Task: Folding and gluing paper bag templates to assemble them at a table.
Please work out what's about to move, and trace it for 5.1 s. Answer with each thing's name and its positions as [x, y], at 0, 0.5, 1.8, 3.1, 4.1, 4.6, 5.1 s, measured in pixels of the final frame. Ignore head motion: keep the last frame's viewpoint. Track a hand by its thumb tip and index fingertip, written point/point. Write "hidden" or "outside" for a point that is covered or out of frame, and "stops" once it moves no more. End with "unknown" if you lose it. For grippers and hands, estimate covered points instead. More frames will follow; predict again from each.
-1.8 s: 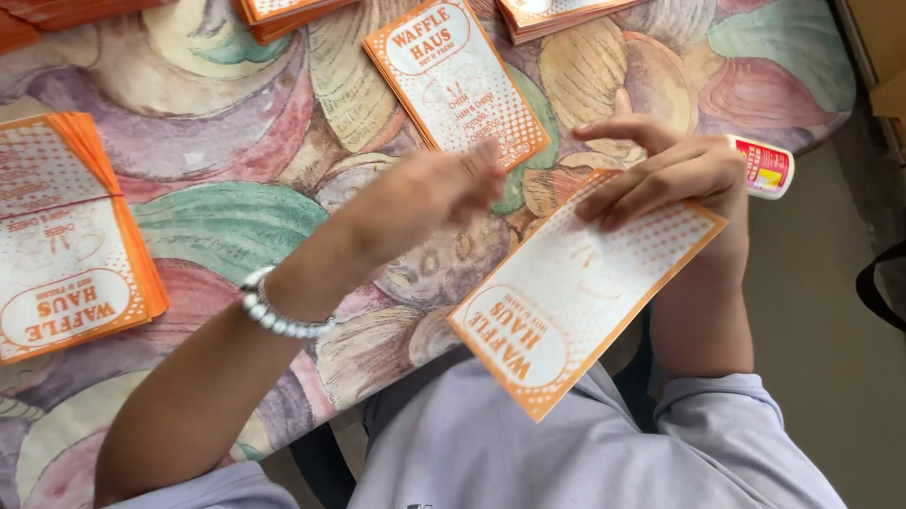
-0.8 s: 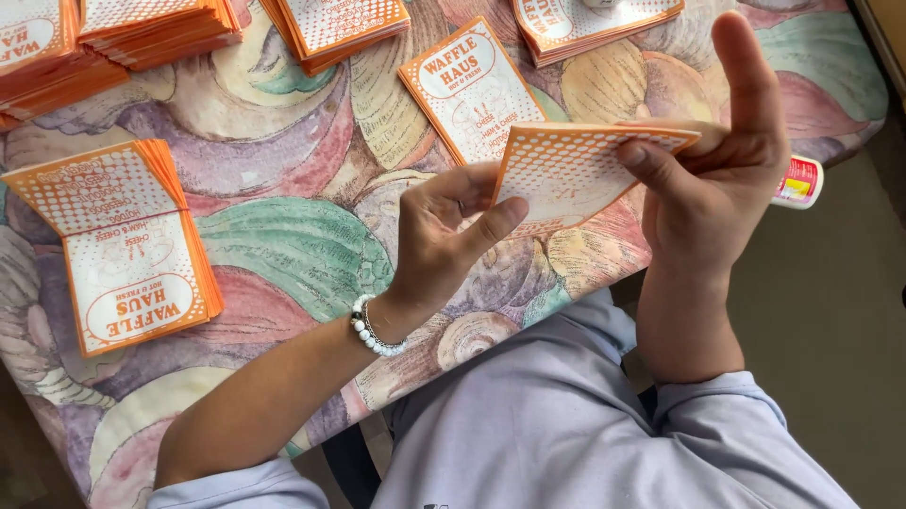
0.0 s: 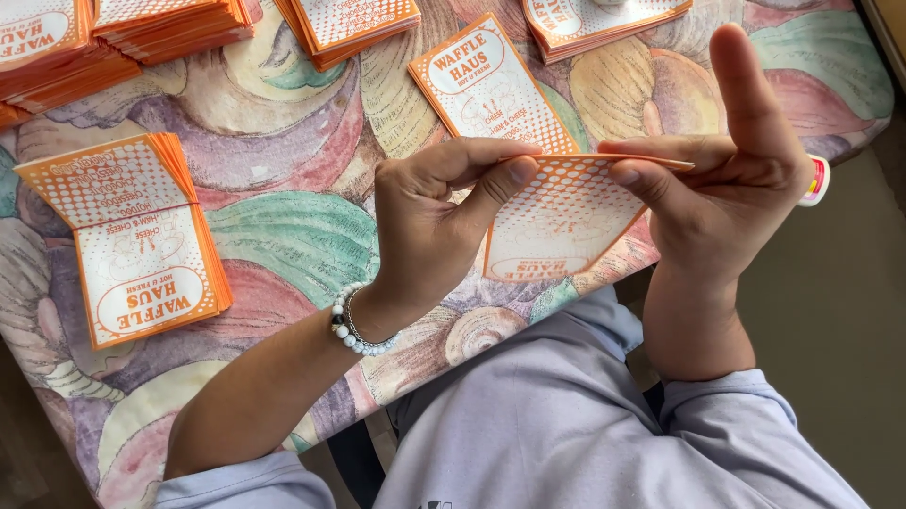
orange and white Waffle Haus paper bag: [569, 212] [584, 179] [547, 191] [628, 226] [601, 223] [655, 183] [825, 54]
left hand: [529, 164]/[530, 154] [523, 163]/[522, 149] [503, 153]/[493, 72] [529, 188]/[521, 169] [555, 313]/[560, 242] [582, 327]/[586, 256] [516, 214]/[518, 161]
right hand: [622, 167]/[739, 49] [658, 144]/[807, 41] [589, 210]/[614, 96] [665, 152]/[678, 124] [681, 174]/[668, 161] [717, 197]/[783, 143] [773, 61]/[827, 13]

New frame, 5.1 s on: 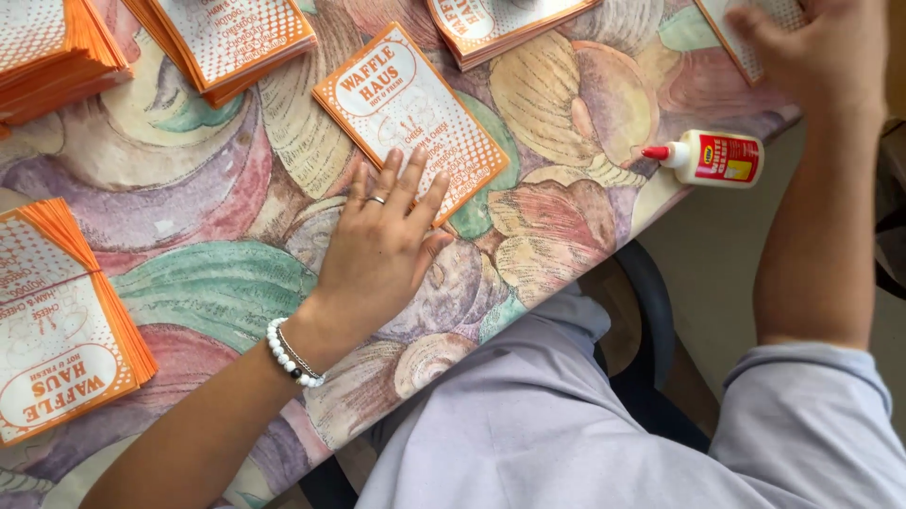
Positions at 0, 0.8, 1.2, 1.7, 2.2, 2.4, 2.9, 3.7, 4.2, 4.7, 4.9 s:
orange and white Waffle Haus paper bag: [757, 25] [734, 14] [751, 56] stops
orange and white Waffle Haus paper bag: [412, 124] [436, 143] [438, 148] [446, 156] [439, 183] [445, 179] [461, 198] [474, 197] [468, 199] [470, 186] [471, 192]
white glue bottle with red nozzle: [715, 158] [715, 158] [715, 158] [715, 158] [715, 158] [715, 158] [713, 160] [584, 145] [627, 142] [759, 277] [575, 302]
left hand: [452, 235]/[447, 178] [476, 269]/[469, 203] [474, 257]/[459, 197] [471, 265]/[474, 208] [446, 239]/[452, 202] [440, 255]/[462, 210] [438, 278]/[469, 235] [493, 231]/[500, 161] [461, 208]/[458, 201] [476, 264]/[503, 222] [477, 289]/[507, 246]
right hand: [707, 36]/outside [728, 28]/[754, 31] [544, 175]/[570, 176] [514, 209]/[500, 186] [489, 320]/[491, 230] [528, 269]/[522, 192] [724, 192]/[705, 123] [617, 166]/[590, 154] [639, 169]/[642, 141] [699, 278]/[699, 268] [559, 294]/[572, 268]

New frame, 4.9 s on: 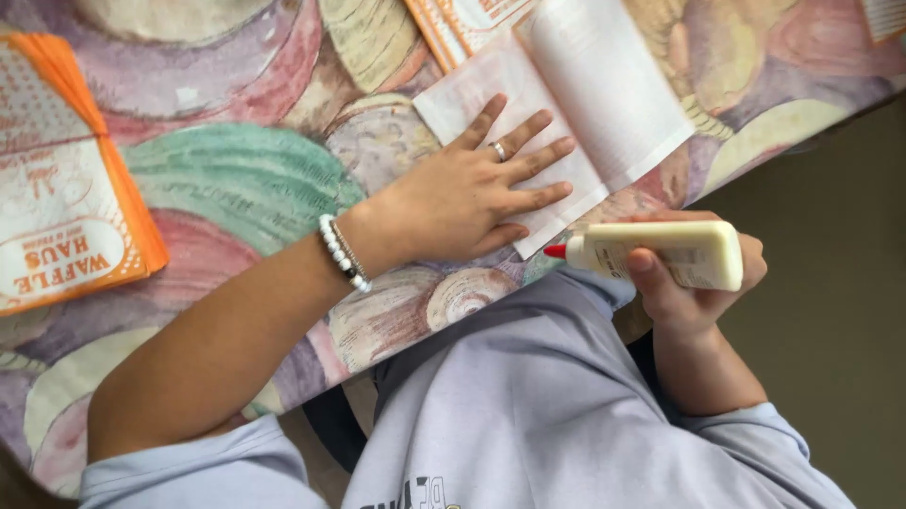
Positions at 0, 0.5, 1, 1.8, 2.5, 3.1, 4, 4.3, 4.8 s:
orange and white Waffle Haus paper bag: [559, 110] [557, 108] [557, 107] [559, 107] [563, 105] [576, 128] [586, 116] stops
white glue bottle with red nozzle: [654, 253] [670, 214] [675, 217] [648, 241] [712, 200] [880, 177] [683, 250] [703, 242] [749, 225]
left hand: [529, 230]/[570, 187] [530, 234]/[572, 190] [528, 234]/[570, 188] [528, 235]/[570, 188] [528, 236]/[573, 186] [600, 184]/[647, 129] [564, 237]/[602, 184] stops
right hand: [630, 244]/[645, 219] [645, 197]/[656, 190] [652, 198]/[670, 210] [637, 223]/[692, 225] [709, 185]/[779, 198] outside/[886, 159] [642, 239]/[666, 232] [669, 231]/[731, 244] [714, 214]/[802, 236]

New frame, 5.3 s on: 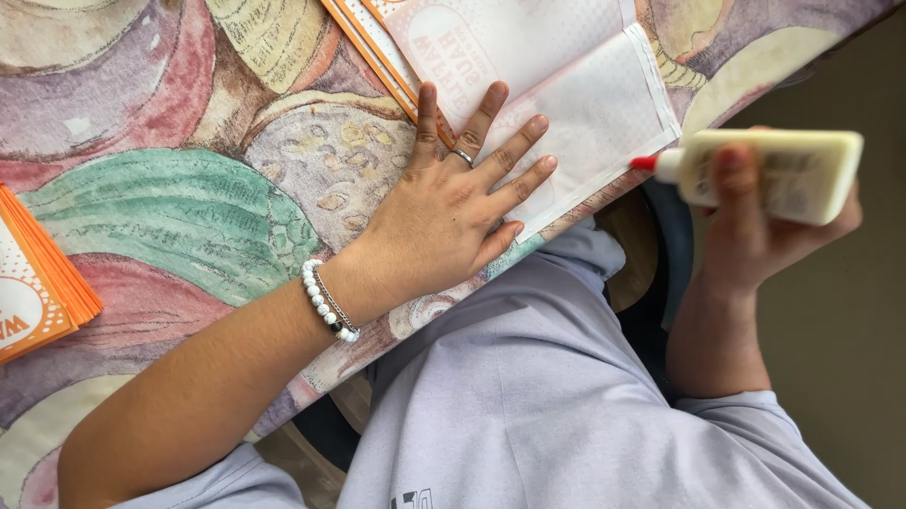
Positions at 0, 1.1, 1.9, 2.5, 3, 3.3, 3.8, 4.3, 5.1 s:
orange and white Waffle Haus paper bag: [532, 88] [534, 86] [536, 88] [535, 92] [533, 98] [567, 137] [569, 232] [572, 142] [548, 142]
white glue bottle with red nozzle: [762, 173] [802, 154] [835, 76] [831, 56] [856, 21] stops
left hand: [527, 230]/[559, 163] [526, 230]/[557, 164] [525, 228]/[550, 171] [532, 231]/[539, 201] [532, 231]/[515, 220] [526, 232]/[509, 221] [474, 92]/[470, 155] [497, 140]/[500, 115] [494, 130]/[488, 95]
right hand: [726, 155]/[820, 176] [764, 138]/[851, 155] [847, 61]/[795, 76] [824, 46]/[868, 57] [607, 73]/outside [618, 109]/[656, 45] [661, 112]/[603, 161] [777, 106]/outside [607, 130]/outside

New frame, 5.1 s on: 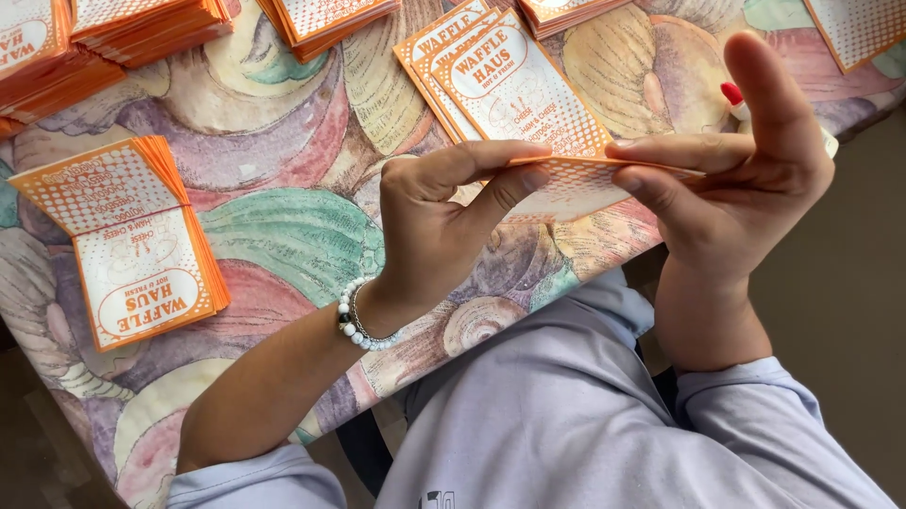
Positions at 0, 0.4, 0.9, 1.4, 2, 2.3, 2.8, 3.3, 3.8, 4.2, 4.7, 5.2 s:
orange and white Waffle Haus paper bag: [580, 184] [579, 202] [579, 210] [584, 204] [573, 195] [562, 157] [535, 134] [581, 185] [589, 166] [591, 161] [594, 170] [610, 224]
left hand: [544, 173]/[542, 151] [542, 186]/[542, 170] [528, 166]/[528, 154] [531, 173]/[528, 162] [522, 159]/[520, 147] [509, 145]/[509, 131] [450, 115]/[452, 96] [509, 157]/[512, 157] [495, 137]/[497, 129] [500, 140]/[500, 130] [503, 142]/[504, 136] [553, 261]/[574, 220]
right hand: [622, 180]/[748, 54] [634, 182]/[753, 56] [666, 152]/[761, 53] [670, 165]/[754, 52] [649, 153]/[726, 54] [545, 170]/[577, 109] [563, 178]/[596, 67] [618, 184]/[652, 81] [664, 136]/[745, 42] [688, 126]/[775, 47] [698, 125]/[776, 50] [658, 159]/[662, 135]

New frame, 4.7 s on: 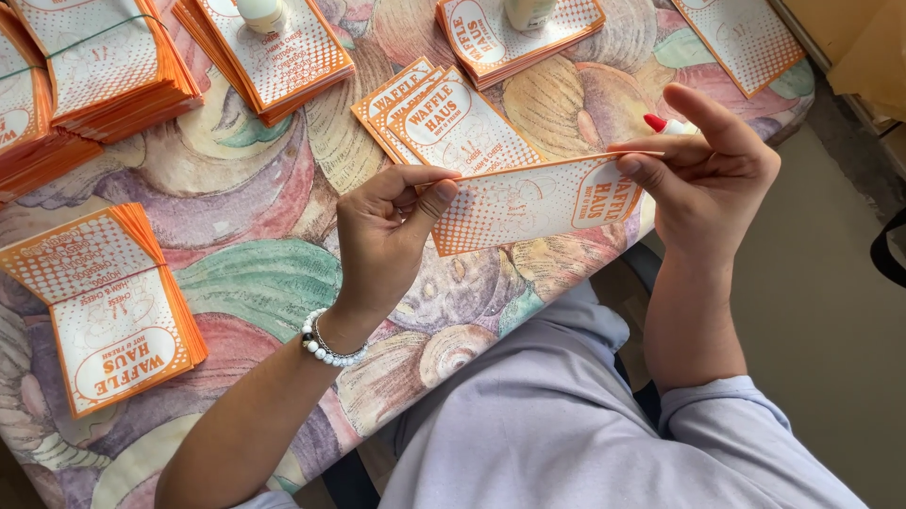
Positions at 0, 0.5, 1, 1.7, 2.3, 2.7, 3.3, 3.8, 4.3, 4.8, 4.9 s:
orange and white Waffle Haus paper bag: [538, 202] [566, 248] [557, 253] [604, 250] [709, 39] [739, 29] stops
orange and white Waffle Haus paper bag: [462, 130] [462, 130] [462, 130] [462, 130] [462, 130] [501, 113] [489, 140] [480, 163] [506, 201] [546, 156] [547, 152]
white glue bottle with red nozzle: [684, 136] [684, 136] [684, 136] [684, 136] [684, 136] [684, 136] [684, 136] [684, 136] [684, 136] [684, 136] [704, 153]
left hand: [453, 185]/[454, 180] [518, 287]/[533, 248] [521, 287]/[527, 246] [546, 317]/[559, 271] [499, 237]/[497, 184] [507, 234]/[511, 181] [479, 215]/[498, 183] [468, 184]/[472, 179] [470, 180]/[473, 184] [490, 243]/[476, 230] [498, 246]/[490, 221]
right hand: [620, 156]/[671, 92] [600, 186]/[599, 166] [583, 222]/[556, 206] [646, 236]/[711, 177] [695, 40]/[731, 2] [625, 117]/[669, 51] [531, 199]/[542, 166] [522, 218]/[498, 208] [555, 198]/[573, 174] [646, 133]/[676, 99] [656, 179]/[693, 117]

